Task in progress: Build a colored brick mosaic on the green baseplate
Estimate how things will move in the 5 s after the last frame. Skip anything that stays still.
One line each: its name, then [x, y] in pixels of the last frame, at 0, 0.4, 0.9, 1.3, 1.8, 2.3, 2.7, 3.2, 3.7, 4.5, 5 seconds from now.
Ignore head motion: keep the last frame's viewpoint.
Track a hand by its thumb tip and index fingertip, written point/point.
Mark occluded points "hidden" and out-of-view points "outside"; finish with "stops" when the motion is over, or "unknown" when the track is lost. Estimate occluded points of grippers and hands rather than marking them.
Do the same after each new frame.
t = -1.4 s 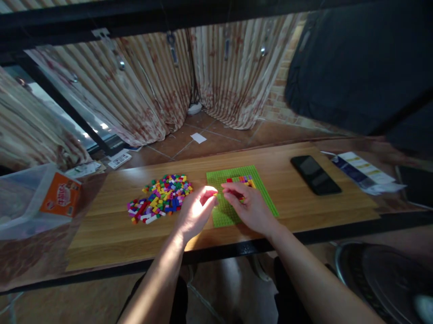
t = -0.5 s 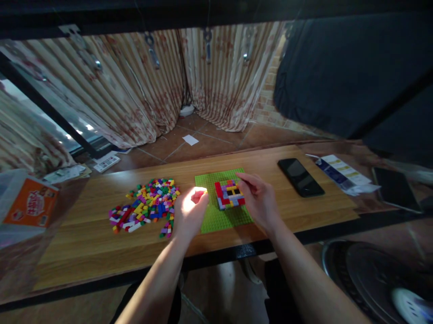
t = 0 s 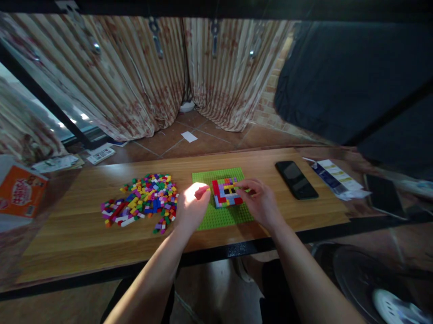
left hand: [208, 193]/[210, 193] [208, 192]/[210, 190] [208, 192]/[210, 190] [213, 193]/[216, 190] [224, 194]/[227, 185] [226, 194]/[229, 196] [227, 192]/[230, 194] [224, 194]/[228, 191] [225, 197]/[228, 199] [221, 193]/[225, 189] [210, 180]/[224, 188]
right hand: [238, 190]/[234, 188] [235, 189]/[232, 186] [234, 188]/[234, 188] [234, 188]/[234, 185] [236, 185]/[237, 179] [230, 192]/[228, 184] [230, 191]/[227, 185] [230, 193]/[226, 186] [230, 192]/[227, 185] [231, 189]/[228, 185] [234, 178]/[229, 178]

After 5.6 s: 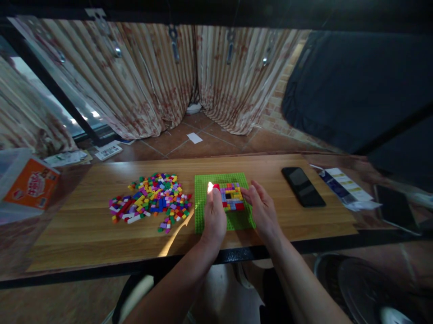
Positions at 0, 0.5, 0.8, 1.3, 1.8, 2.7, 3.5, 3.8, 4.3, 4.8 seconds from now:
small green brick: hidden hidden hidden [187, 213] [187, 214] [186, 211] [216, 191] [217, 193] [246, 184] [234, 189]
right hand: [251, 186]/[249, 179] [249, 187]/[247, 180] [246, 188]/[245, 180] [249, 181]/[245, 181] [241, 183]/[239, 184] [239, 186]/[236, 185] [217, 195]/[215, 198] [221, 196]/[218, 198] [243, 186]/[242, 182] [236, 191]/[232, 190]

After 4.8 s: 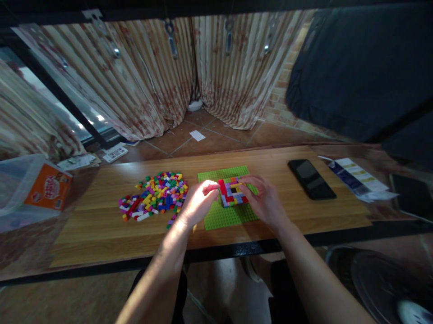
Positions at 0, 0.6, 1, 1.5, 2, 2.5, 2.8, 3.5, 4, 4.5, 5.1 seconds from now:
small green brick: [239, 184] [230, 188] [228, 188] [228, 189] [230, 189] hidden hidden hidden hidden hidden hidden
left hand: [219, 192]/[221, 190] [216, 193]/[221, 190] [216, 194]/[220, 193] [217, 197]/[223, 195] [217, 199]/[223, 193] [216, 199]/[220, 193] [218, 199]/[222, 192] [219, 194]/[223, 181] [223, 193]/[227, 179] [217, 192]/[221, 182] [218, 195]/[227, 187]
right hand: [241, 186]/[237, 186] [232, 189]/[227, 190] [229, 189]/[225, 189] [229, 188]/[228, 189] [234, 184]/[232, 185] [229, 185]/[232, 178] [229, 185]/[233, 177] [236, 186]/[230, 183] [233, 194]/[225, 192] [234, 191]/[229, 189] [231, 190]/[229, 189]

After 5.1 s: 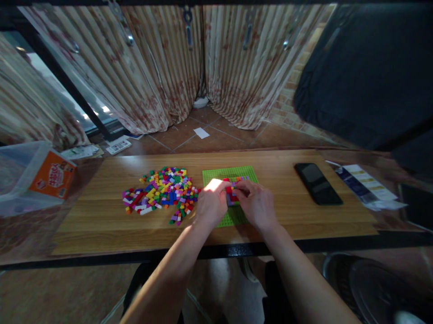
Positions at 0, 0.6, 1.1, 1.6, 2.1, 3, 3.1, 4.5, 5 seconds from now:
small red brick: hidden hidden hidden hidden [194, 194] [196, 195] [197, 196] [232, 189] [232, 190]
left hand: [223, 193]/[232, 186] [227, 197]/[233, 192] [235, 200]/[235, 194] [199, 187]/[208, 178] [178, 178]/[183, 171] [181, 179]/[184, 173] [181, 179]/[185, 173] [196, 183]/[201, 179] [202, 184]/[208, 181]
right hand: [236, 189]/[234, 189] [243, 195]/[234, 188] [243, 192]/[234, 188] [225, 193]/[220, 192] [199, 201]/[195, 197] [201, 200]/[196, 197] [201, 199]/[196, 194] [233, 189]/[230, 189] [234, 191]/[229, 192]

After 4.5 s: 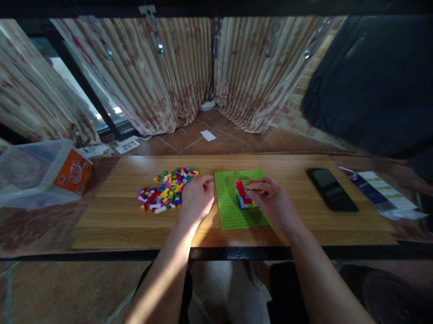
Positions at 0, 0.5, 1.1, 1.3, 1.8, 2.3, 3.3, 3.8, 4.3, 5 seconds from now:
long white brick: [160, 210] [160, 210] [160, 210] [160, 210] [160, 210] [160, 210] [160, 210] [160, 210] [160, 210] [165, 198]
left hand: [211, 184]/[215, 180] [216, 185]/[221, 183] [221, 188]/[227, 185] [233, 198]/[244, 191] [237, 205]/[247, 192] [240, 204]/[247, 193] [161, 174]/[160, 164] [149, 184]/[153, 177] [144, 179]/[146, 172] [156, 176]/[157, 169]
right hand: [248, 191]/[244, 191] [248, 193]/[243, 194] [247, 193]/[246, 192] [249, 193]/[248, 191] [261, 183]/[257, 186] [262, 182]/[258, 187] [202, 215]/[200, 213] [195, 206]/[191, 208] [160, 216]/[158, 215] [166, 200]/[162, 202]

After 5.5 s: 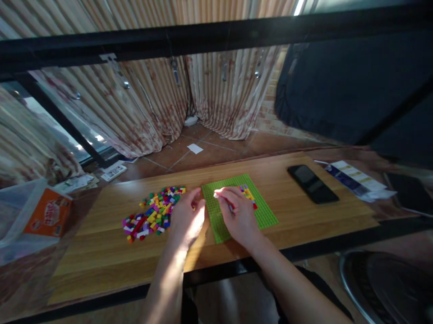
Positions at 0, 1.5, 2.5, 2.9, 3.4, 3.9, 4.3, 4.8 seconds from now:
long white brick: [219, 192] [236, 199] stops
left hand: [202, 200]/[202, 190] [232, 206]/[228, 186] [232, 206]/[229, 189] [230, 207]/[225, 188] [199, 199]/[201, 191] [151, 216]/[157, 212] [160, 217]/[165, 215] [159, 215]/[163, 214]
right hand: [221, 198]/[212, 195] [243, 203]/[234, 197] [255, 191]/[251, 184] [245, 198]/[244, 189] stops

